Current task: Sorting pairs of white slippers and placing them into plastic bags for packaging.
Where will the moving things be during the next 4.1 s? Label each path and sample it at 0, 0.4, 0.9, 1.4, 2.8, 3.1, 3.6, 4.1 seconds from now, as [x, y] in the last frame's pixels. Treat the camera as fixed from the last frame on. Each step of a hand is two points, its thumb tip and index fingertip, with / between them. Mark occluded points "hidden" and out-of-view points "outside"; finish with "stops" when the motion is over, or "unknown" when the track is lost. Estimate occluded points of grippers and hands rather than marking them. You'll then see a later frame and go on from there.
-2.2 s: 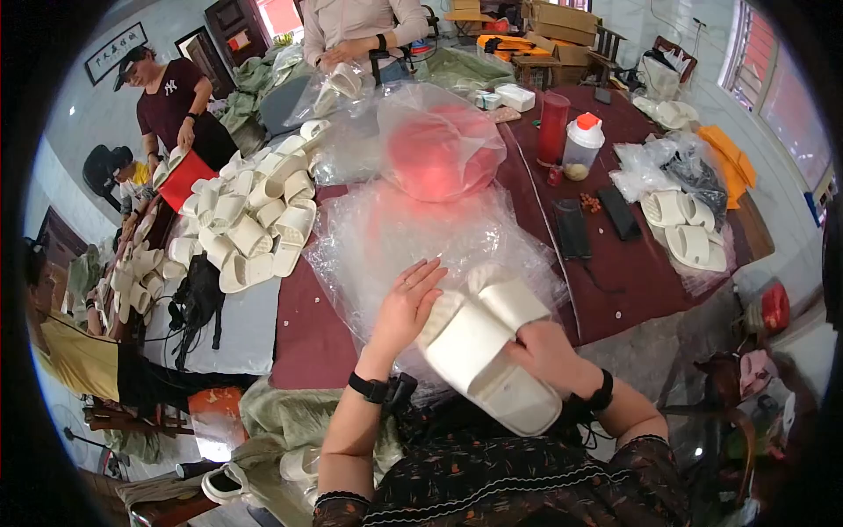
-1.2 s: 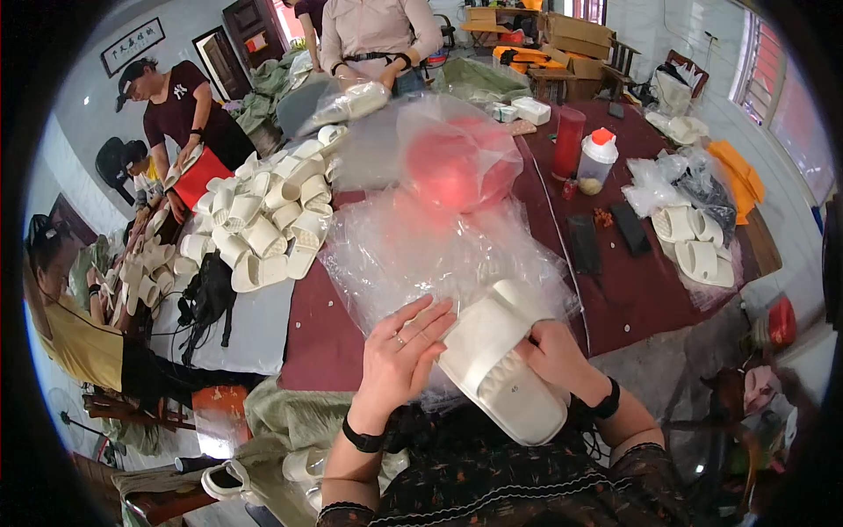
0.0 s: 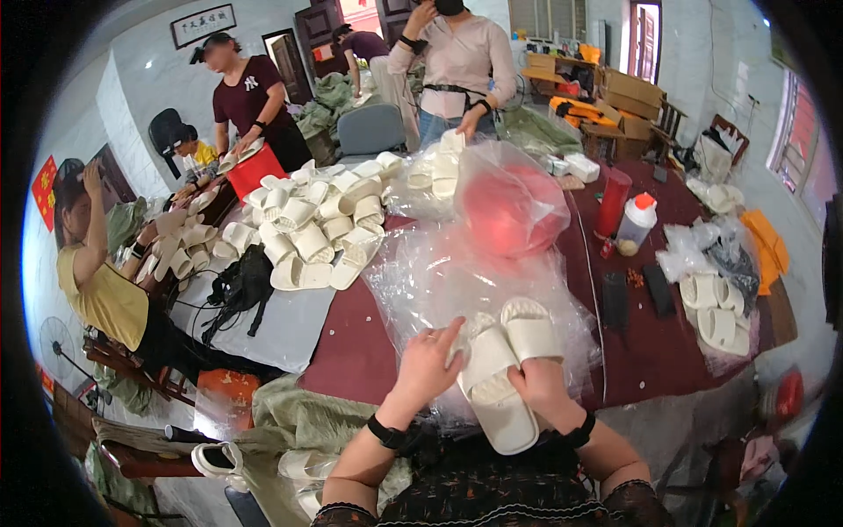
pair of white slippers: [508, 366] [502, 368] [493, 366] [502, 350] [466, 325] [450, 337] [340, 369] [299, 467]
clear plastic bag: [474, 323] [483, 320] [478, 316] [494, 334] [474, 342] [456, 354] [356, 382] [314, 475]
left hand: [457, 351]/[463, 321] [502, 343]/[509, 316] [500, 345]/[502, 313] [529, 383]/[540, 354] [479, 380]/[477, 376] [458, 383]/[464, 379] [385, 427]/[391, 409] [307, 504]/[313, 506]
right hand: [510, 368]/[522, 375] [505, 365]/[518, 371] [503, 366]/[516, 371] [507, 363]/[513, 354] [480, 328]/[486, 318] [499, 408]/[486, 399] [524, 349]/[522, 336] [463, 402]/[452, 383]

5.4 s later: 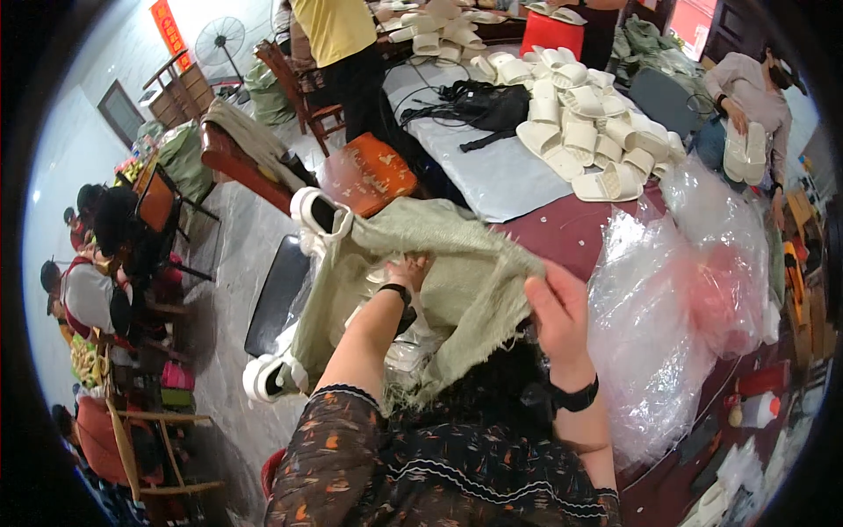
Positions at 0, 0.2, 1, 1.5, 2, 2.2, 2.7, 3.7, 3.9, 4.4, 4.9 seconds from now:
green woven sack: [415, 290] [445, 290] stops
pair of white slippers: [609, 173] [609, 173] [609, 173] [609, 173] [609, 173] [609, 173] [609, 173] [585, 248] [582, 245] [587, 240] [640, 171]
white slipper: hidden hidden hidden hidden [564, 120] [564, 120] [564, 120] [536, 157] stops
white slipper: [548, 149] [548, 149] [548, 149] [548, 149] [548, 149] [548, 149] [548, 149] [550, 211] [559, 214] stops
white slipper: hidden hidden hidden hidden [653, 146] [653, 146] [653, 146] [610, 200] [595, 192] stops
left hand: [421, 284]/[422, 251] [444, 265]/[441, 240] [580, 365]/[619, 331] [615, 240]/[604, 214] [612, 201]/[604, 151] [622, 170]/[609, 130] [630, 165]/[607, 135] [588, 226]/[575, 208] [578, 202]/[562, 179] [600, 222]/[599, 207] [650, 128]/[652, 137]
right hand: [529, 279]/[511, 261] [548, 308]/[541, 286] [767, 368]/[774, 378] [646, 408]/[667, 389] [589, 418]/[623, 398] [591, 420]/[625, 397] [585, 423]/[616, 402] [600, 409]/[626, 394] stops

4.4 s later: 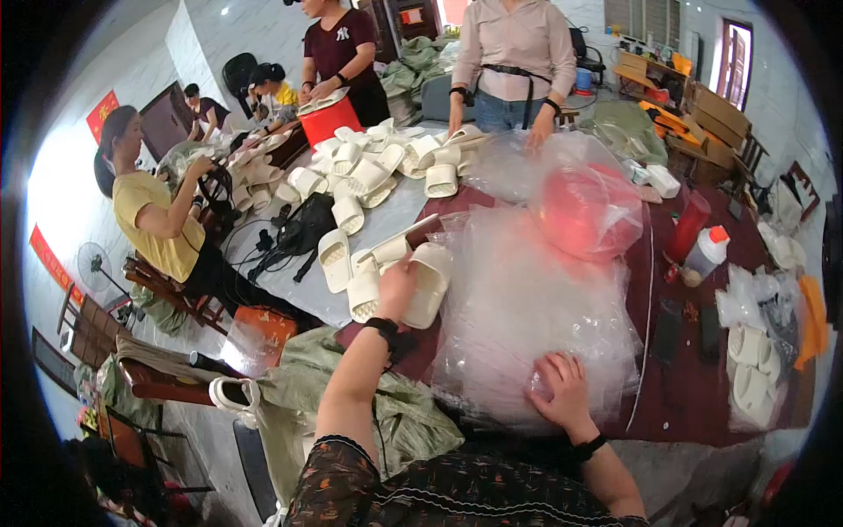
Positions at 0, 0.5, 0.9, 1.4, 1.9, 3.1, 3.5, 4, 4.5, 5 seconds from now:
pair of white slippers: [421, 283] [387, 215] [504, 251] [551, 307] [558, 309] [552, 314] [553, 312] [546, 318] [557, 315] [556, 323]
left hand: [414, 265]/[406, 253] [359, 182]/[370, 185] [473, 219]/[490, 221] [553, 323]/[545, 289] [526, 361]/[525, 322] [522, 386]/[526, 344] [518, 382]/[524, 339] [525, 373]/[518, 324] [522, 364]/[516, 324] [522, 364]/[528, 339]
right hand: [530, 392]/[543, 364] [530, 391]/[543, 365] [529, 389]/[541, 364] [532, 390]/[544, 362] [556, 387]/[562, 365] [557, 354]/[579, 330] [532, 343]/[572, 309] [532, 375]/[553, 331] [581, 346]/[591, 324] [569, 361]/[569, 330]

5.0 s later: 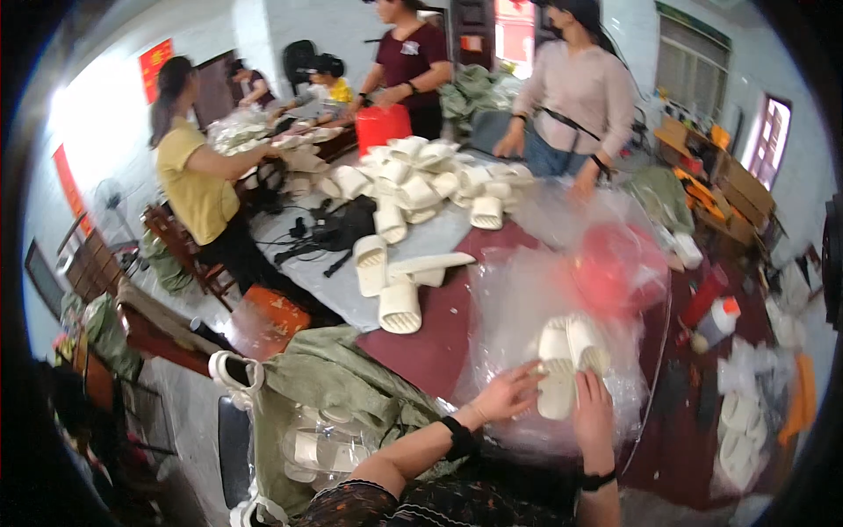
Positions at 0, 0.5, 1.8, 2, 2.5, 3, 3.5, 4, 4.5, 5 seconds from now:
pair of white slippers: [569, 362] [574, 358] [624, 434] [627, 446] [622, 446] [577, 431] [558, 432] [556, 439] [571, 450] [601, 452]
left hand: [533, 396]/[544, 373] [527, 390]/[534, 378] [530, 422]/[549, 396] [545, 413]/[561, 390] [518, 386]/[535, 365] [512, 404]/[528, 371] [506, 409]/[525, 379] [513, 387]/[530, 370] [513, 380]/[519, 375] [532, 353]/[529, 350]
right hand: [579, 398]/[583, 369] [590, 400]/[592, 377] [634, 432]/[627, 433] [638, 445]/[631, 446] [633, 449]/[629, 443] [585, 429]/[589, 415] [562, 440]/[569, 437] [562, 451]/[568, 443] [575, 460]/[584, 446] [607, 453]/[607, 437]

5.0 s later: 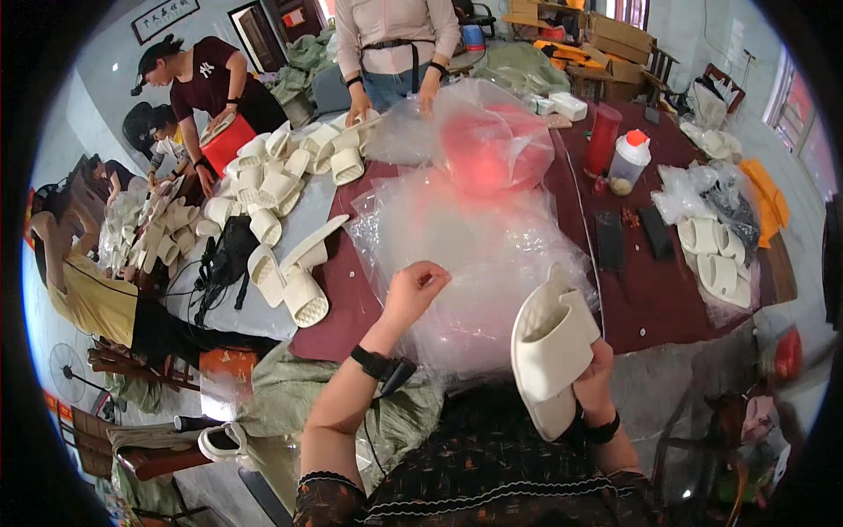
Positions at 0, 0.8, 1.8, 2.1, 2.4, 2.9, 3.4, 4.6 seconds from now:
pair of white slippers: [555, 353] [494, 345] [503, 317] [498, 292] [489, 293] [481, 256] [485, 288] [485, 288]
clear plastic bag: [472, 274] [470, 273] [474, 276] [478, 275] [482, 274] [487, 271] [483, 301] [484, 328]
left hand: [445, 278]/[442, 276] [453, 304]/[458, 293] [455, 272]/[457, 267] [465, 265]/[467, 258] [472, 275]/[479, 270] [493, 351]/[504, 344] [462, 370]/[456, 341] [455, 471]/[452, 462]
right hand: [568, 347]/[563, 329] [513, 343]/[518, 336] [512, 309]/[525, 311] [495, 275]/[508, 277] [495, 276]/[505, 277] [472, 255]/[489, 246] [515, 375]/[508, 346] [558, 456]/[576, 448]

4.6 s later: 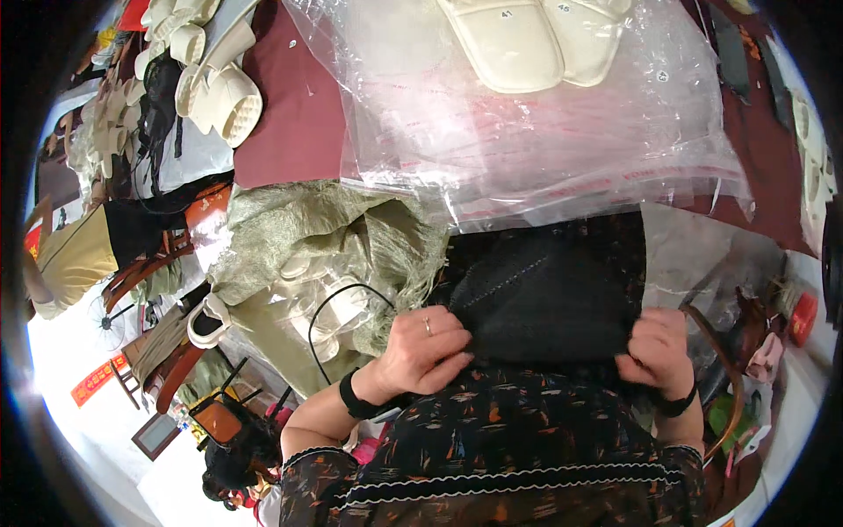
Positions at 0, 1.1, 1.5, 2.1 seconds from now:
left hand: [467, 353]/[464, 341] [450, 394]/[451, 380] [449, 389]/[449, 376] [449, 387]/[443, 372]
right hand: [612, 352]/[639, 355] [613, 395]/[629, 402] [610, 392]/[629, 396] [607, 385]/[625, 389]

